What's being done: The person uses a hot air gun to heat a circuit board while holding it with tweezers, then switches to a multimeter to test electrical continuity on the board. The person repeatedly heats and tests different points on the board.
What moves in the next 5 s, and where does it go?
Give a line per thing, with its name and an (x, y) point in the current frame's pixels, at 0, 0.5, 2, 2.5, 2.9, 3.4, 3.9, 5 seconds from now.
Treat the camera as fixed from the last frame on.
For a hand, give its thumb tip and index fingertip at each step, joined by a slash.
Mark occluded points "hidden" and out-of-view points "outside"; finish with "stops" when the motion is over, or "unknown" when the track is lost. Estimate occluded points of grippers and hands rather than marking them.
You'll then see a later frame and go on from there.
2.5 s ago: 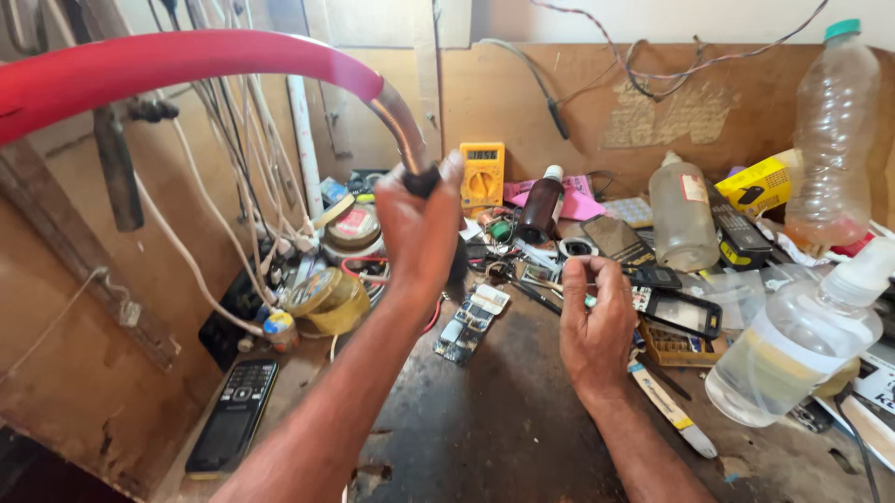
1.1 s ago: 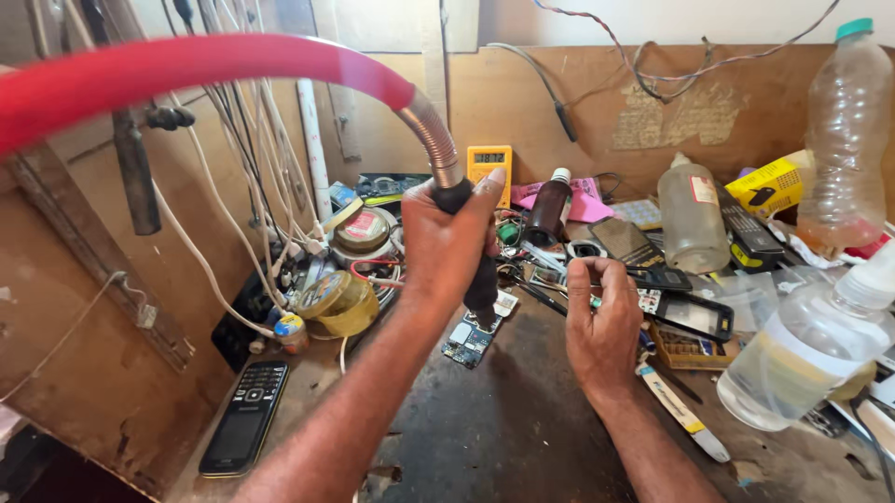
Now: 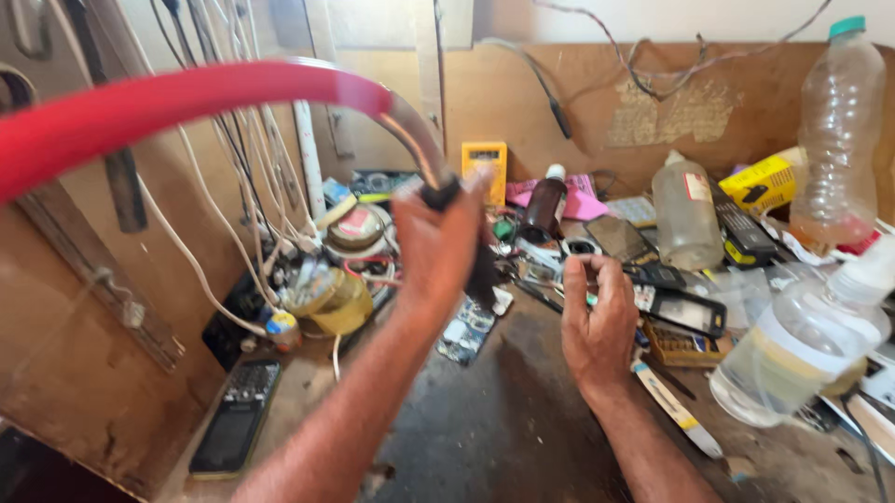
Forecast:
hot air gun with red hose: (442, 196) (444, 195) (433, 188) (420, 182) (451, 195) (440, 194) (426, 188) (437, 199)
left hand: (483, 173)/(480, 211) (482, 167)/(472, 208) (479, 164)/(476, 205) (465, 158)/(468, 191) (485, 168)/(478, 203) (475, 168)/(466, 208) (461, 163)/(461, 202) (469, 167)/(464, 210)

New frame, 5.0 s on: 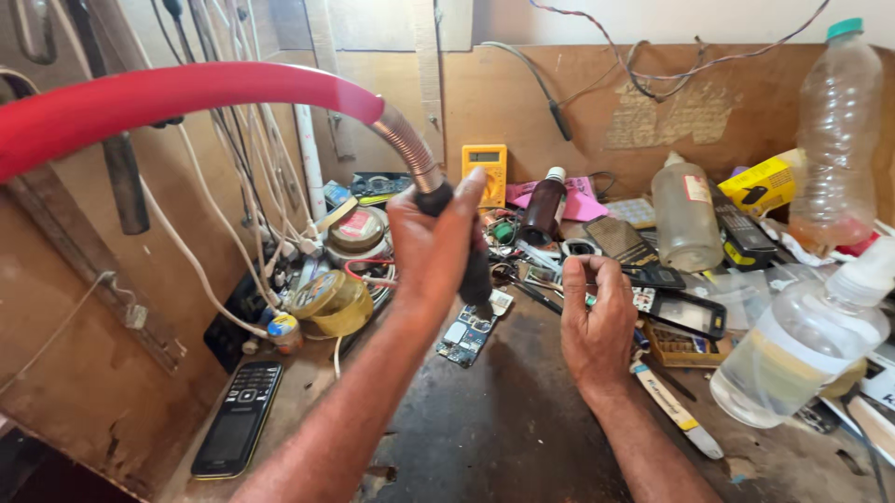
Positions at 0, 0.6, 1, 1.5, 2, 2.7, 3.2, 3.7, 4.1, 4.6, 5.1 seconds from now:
hot air gun with red hose: (436, 200) (429, 188) (413, 188) (409, 197) (416, 197) (359, 197) (364, 196) (430, 199) (426, 198) (428, 196) (440, 203)
left hand: (468, 168)/(464, 212) (466, 160)/(462, 204) (456, 160)/(452, 205) (453, 167)/(451, 211) (464, 173)/(459, 217) (403, 158)/(398, 202) (408, 158)/(404, 202) (475, 174)/(473, 214) (468, 174)/(466, 214) (471, 171)/(466, 213) (477, 173)/(470, 213)
right hand: (571, 263)/(581, 264) (572, 263)/(579, 265) (574, 263)/(583, 267) (575, 262)/(584, 266) (574, 262)/(581, 265) (508, 321)/(496, 309) (523, 301)/(502, 283) (551, 275)/(550, 261) (548, 274)/(561, 257) stops

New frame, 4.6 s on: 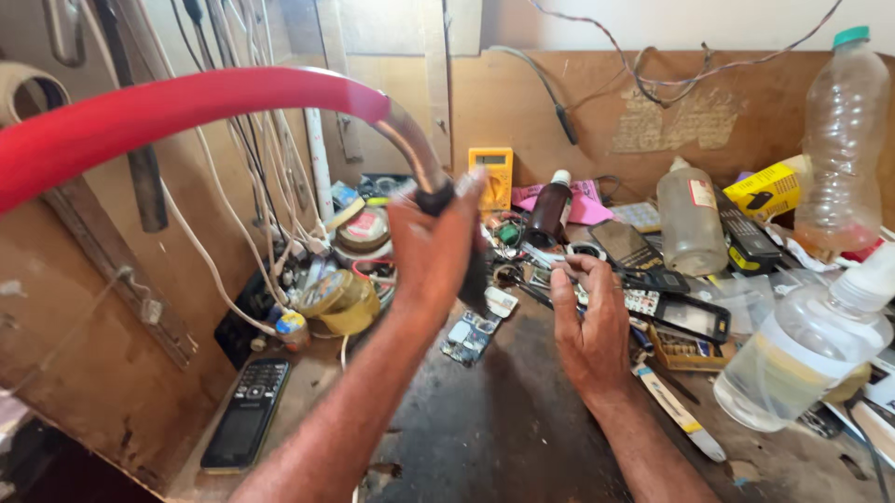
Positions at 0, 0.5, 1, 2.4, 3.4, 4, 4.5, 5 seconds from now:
hot air gun with red hose: (436, 198) (448, 205) (449, 204) (411, 211) stops
blue-handled precision screwdriver: hidden hidden hidden hidden (619, 333) (545, 345) (542, 346) (536, 338)
left hand: (479, 174)/(474, 215) (485, 176)/(477, 216) (484, 179)/(476, 218) (449, 181)/(451, 225) (445, 173)/(449, 218) stops
right hand: (558, 276)/(572, 261) (559, 276)/(570, 262) (562, 275)/(572, 263) (601, 305)/(592, 298) (621, 345)/(643, 335) (554, 356)/(560, 344) (555, 361)/(559, 350) (543, 346)/(549, 339)

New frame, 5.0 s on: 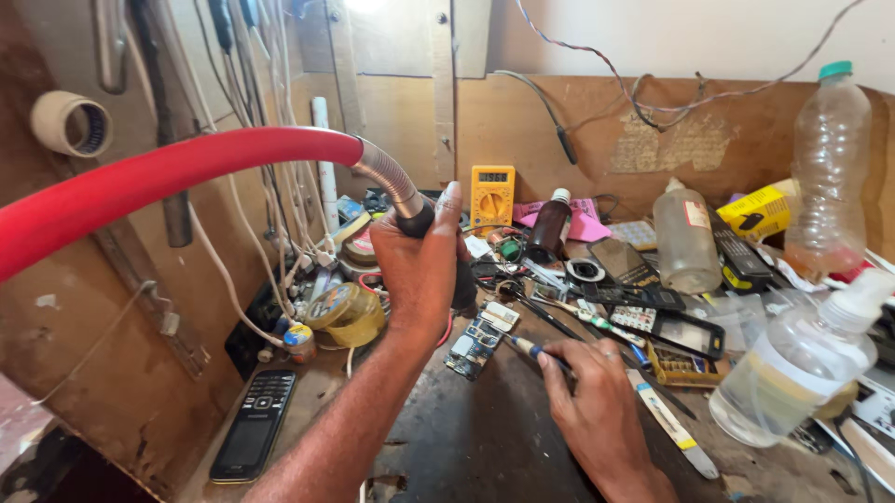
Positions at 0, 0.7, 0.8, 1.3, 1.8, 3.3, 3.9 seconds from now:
hot air gun with red hose: (417, 221) (427, 223) (427, 222) (424, 214) (458, 214) (436, 209) (428, 214)
blue-handled precision screwdriver: (536, 352) (536, 348) (548, 340) (624, 322) (609, 322) hidden hidden
left hand: (456, 191)/(459, 235) (465, 194)/(468, 232) (464, 196)/(465, 233) (469, 190)/(468, 226) (487, 189)/(479, 226) (482, 186)/(478, 227) (476, 184)/(470, 225)
right hand: (543, 360)/(548, 353) (546, 339)/(553, 355) (563, 334)/(567, 343) (633, 324)/(641, 318) (602, 318)/(622, 307) (583, 321)/(593, 310) (587, 316)/(598, 312)

